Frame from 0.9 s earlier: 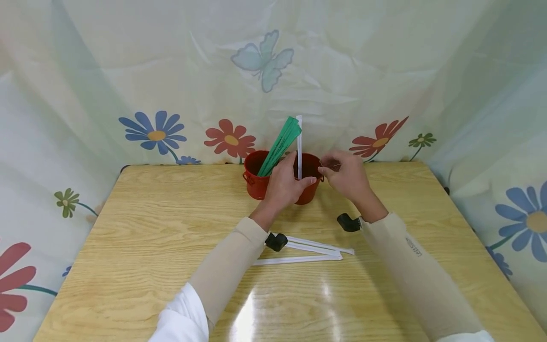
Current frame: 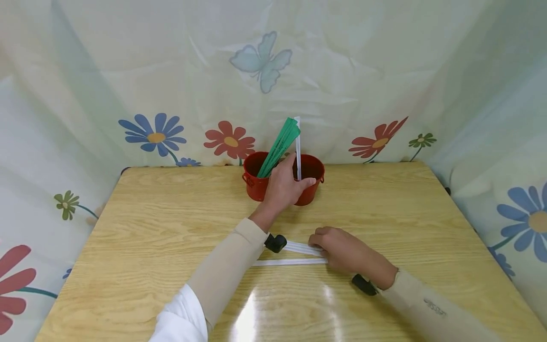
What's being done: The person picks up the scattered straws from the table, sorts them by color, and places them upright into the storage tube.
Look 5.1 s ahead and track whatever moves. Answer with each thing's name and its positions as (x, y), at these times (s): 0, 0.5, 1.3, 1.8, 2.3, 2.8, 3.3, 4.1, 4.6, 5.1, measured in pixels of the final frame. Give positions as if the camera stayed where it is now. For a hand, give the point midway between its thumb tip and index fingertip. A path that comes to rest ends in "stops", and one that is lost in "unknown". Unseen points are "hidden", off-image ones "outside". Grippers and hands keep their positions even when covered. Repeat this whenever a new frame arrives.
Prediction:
white paper-wrapped straw: (308, 246) (309, 247) (328, 218) (336, 176) (339, 133) (316, 139) (310, 145) (302, 154) hidden hidden
white paper-wrapped straw: (300, 250) (300, 250) (300, 250) (300, 250) (300, 250) (300, 250) (300, 250) (300, 250) (295, 253) (287, 249)
right hand: (332, 251) (337, 252) (359, 235) (351, 195) (343, 155) (325, 153) (321, 160) (308, 236) (311, 247) (312, 255)

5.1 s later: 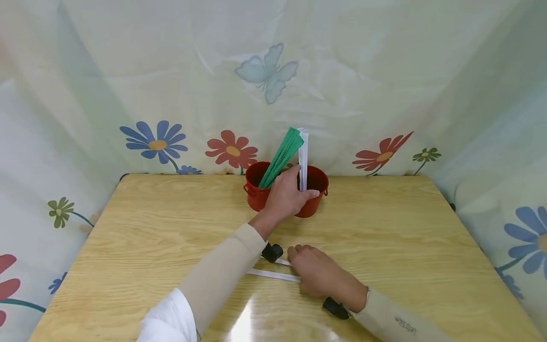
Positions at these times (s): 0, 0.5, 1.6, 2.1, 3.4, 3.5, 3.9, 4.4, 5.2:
white paper-wrapped straw: (289, 263) (312, 244) (350, 127) (320, 142) (313, 158) stops
white paper-wrapped straw: (293, 278) (293, 278) (293, 278) (293, 278) (296, 279) (296, 279) (294, 281) (330, 234) (344, 140)
right hand: (313, 270) (345, 255) (350, 147) (328, 158) (313, 271) (313, 275) (322, 285) (348, 247) (344, 156)

